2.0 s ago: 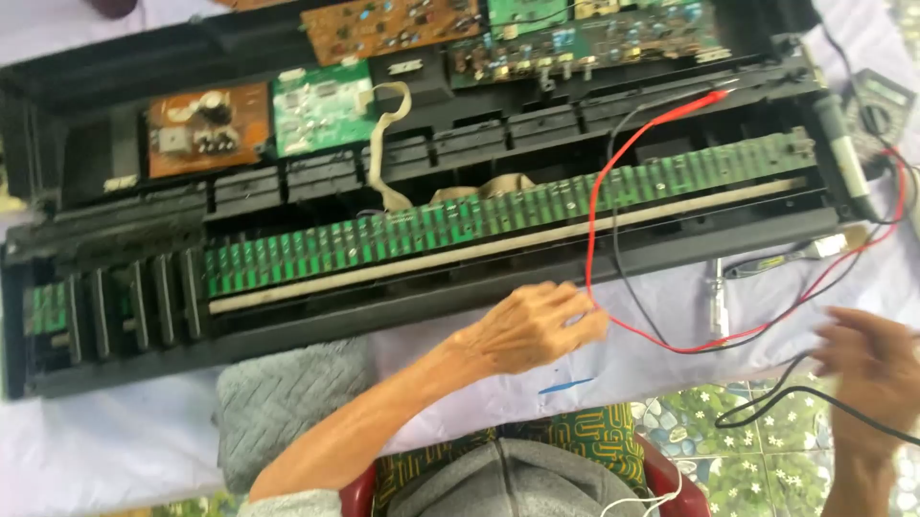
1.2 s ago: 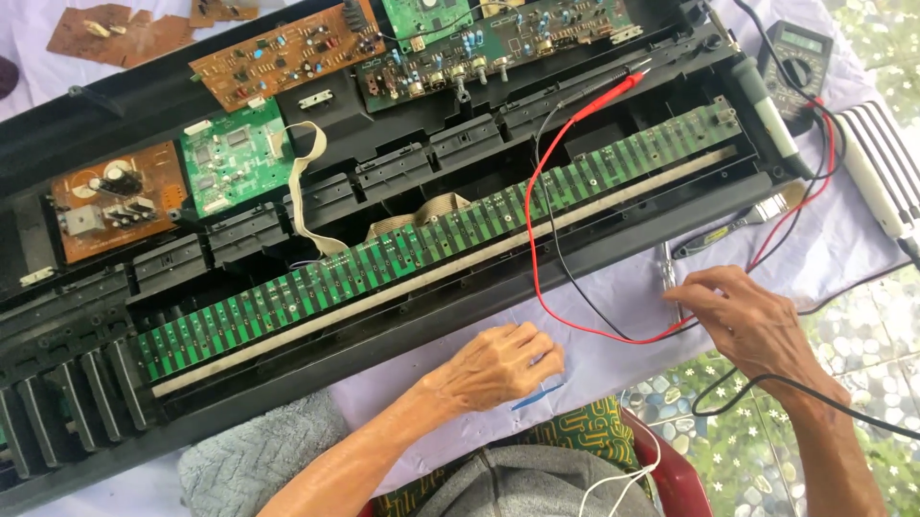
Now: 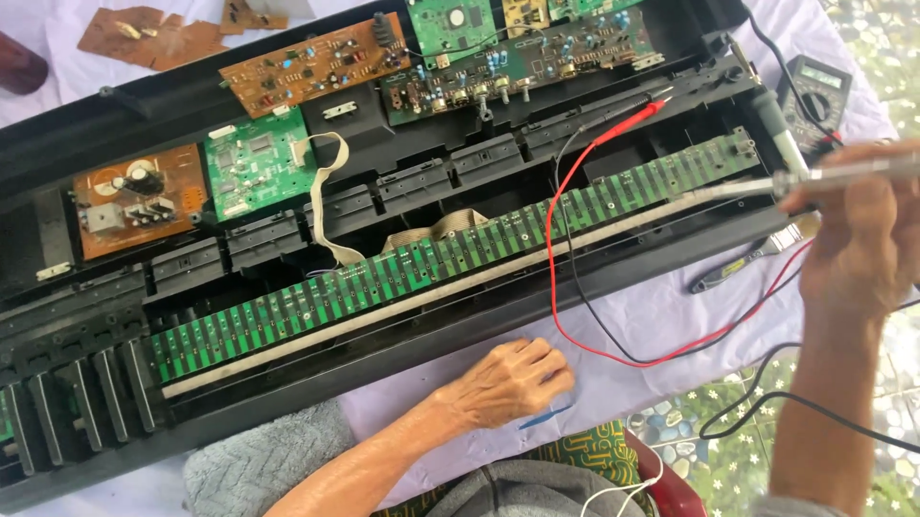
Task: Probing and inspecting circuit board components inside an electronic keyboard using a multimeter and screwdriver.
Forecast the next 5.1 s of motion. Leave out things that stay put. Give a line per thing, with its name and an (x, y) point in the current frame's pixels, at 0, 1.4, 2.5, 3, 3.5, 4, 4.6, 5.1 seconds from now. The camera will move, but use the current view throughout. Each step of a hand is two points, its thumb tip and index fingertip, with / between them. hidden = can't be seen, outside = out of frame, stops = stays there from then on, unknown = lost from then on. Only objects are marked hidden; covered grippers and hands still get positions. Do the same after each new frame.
clear-handled tester screwdriver: (805, 180) outside (664, 0) outside outside outside (627, 1) outside
right hand: (863, 174)/(865, 156) outside outside outside outside outside outside outside

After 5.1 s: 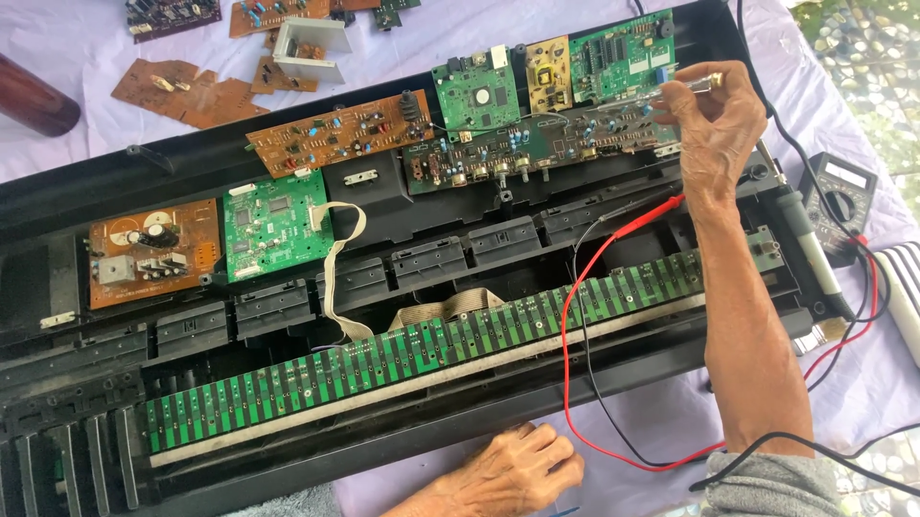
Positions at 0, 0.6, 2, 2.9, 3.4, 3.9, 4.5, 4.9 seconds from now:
clear-handled tester screwdriver: (657, 96) (667, 96) (676, 99) (683, 98) stops
right hand: (664, 73)/(679, 78) (674, 74)/(688, 80) (685, 71)/(701, 83) (696, 67)/(714, 79) (711, 64)/(723, 79) (710, 62)/(726, 77) (694, 67)/(708, 80) (704, 66)/(720, 78)

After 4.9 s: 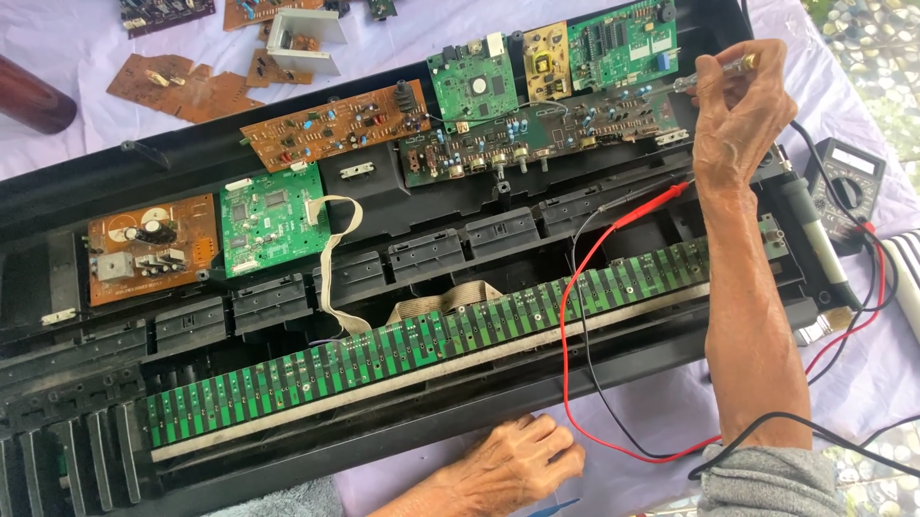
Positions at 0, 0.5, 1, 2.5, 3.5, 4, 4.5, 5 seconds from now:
clear-handled tester screwdriver: (690, 82) (687, 83) (684, 84) (676, 87) (548, 83) (546, 104) (539, 110) (535, 115)
right hand: (704, 48)/(721, 61) (699, 48)/(717, 63) (695, 51)/(711, 65) (686, 53)/(704, 68) (562, 49)/(578, 48) (548, 81)/(564, 81) (537, 93)/(555, 89) (531, 93)/(550, 96)

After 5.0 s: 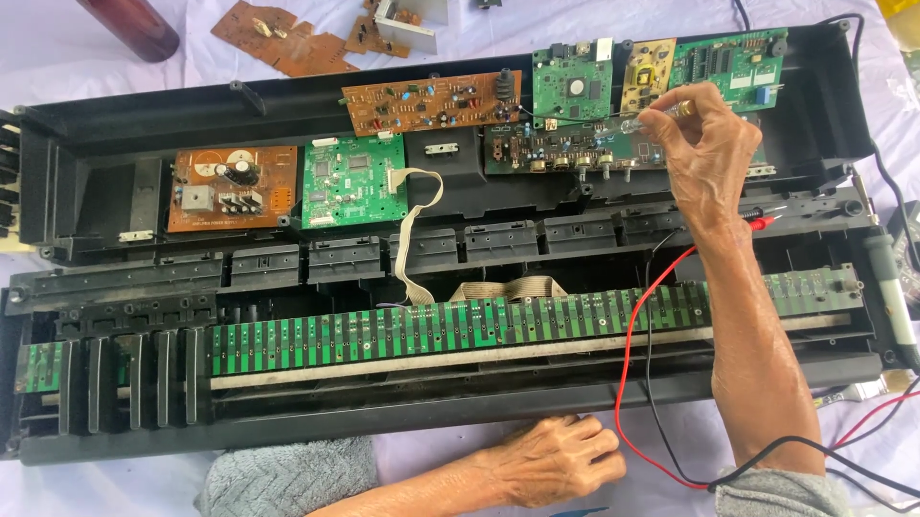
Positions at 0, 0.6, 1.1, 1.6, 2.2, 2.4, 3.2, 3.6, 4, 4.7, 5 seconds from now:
clear-handled tester screwdriver: (638, 124) (619, 124) (622, 119) (634, 117) (634, 120) (633, 121) (632, 122) (634, 116) (664, 114) (649, 121) (656, 119)
left hand: (587, 442)/(602, 463) (588, 442)/(602, 461) (583, 442)/(601, 461) (585, 443)/(601, 461) (585, 441)/(600, 461) (585, 441)/(602, 460) (606, 442)/(601, 460) (610, 443)/(594, 457) (613, 454)/(597, 463) stops
right hand: (641, 102)/(657, 108) (623, 110)/(636, 108) (629, 103)/(642, 103) (641, 102)/(653, 103) (636, 101)/(651, 108) (634, 104)/(649, 109) (643, 104)/(655, 100) (638, 107)/(649, 104) (683, 91)/(684, 98) (670, 101)/(672, 111) (677, 100)/(676, 107)

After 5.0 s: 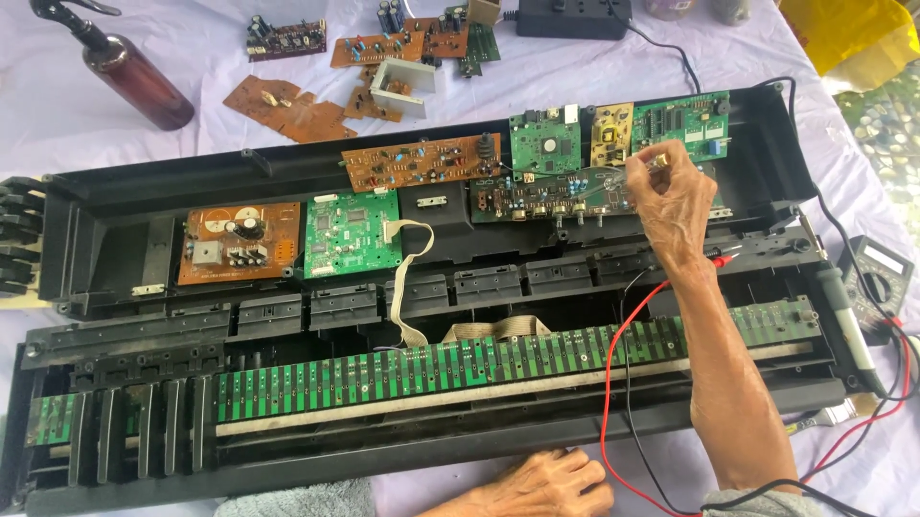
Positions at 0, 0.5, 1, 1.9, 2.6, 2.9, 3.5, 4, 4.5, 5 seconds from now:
clear-handled tester screwdriver: (622, 177) (620, 175) (613, 177) (633, 175) (639, 178) (627, 182) (625, 179) (623, 181) (608, 180) (601, 180)
right hand: (638, 161)/(638, 167) (634, 160)/(636, 167) (625, 161)/(632, 169) (653, 154)/(652, 161) (659, 154)/(663, 163) (639, 158)/(647, 169) (637, 157)/(645, 168) (636, 161)/(643, 170) (621, 164)/(624, 168) (605, 165)/(617, 171)

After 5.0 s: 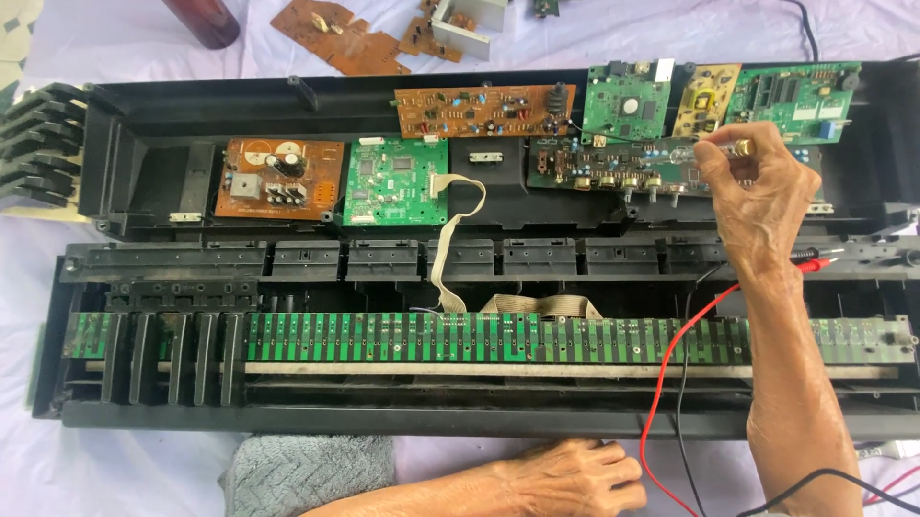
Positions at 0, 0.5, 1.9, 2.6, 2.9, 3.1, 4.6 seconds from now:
clear-handled tester screwdriver: (690, 154) (680, 154) (636, 167) (629, 168) (640, 163) (638, 166) (630, 174)
right hand: (699, 136)/(710, 145) (701, 135)/(707, 143) (641, 177)/(648, 159) (634, 171)/(639, 162) (653, 158)/(657, 150) (650, 161)/(652, 156) (637, 174)/(644, 166)

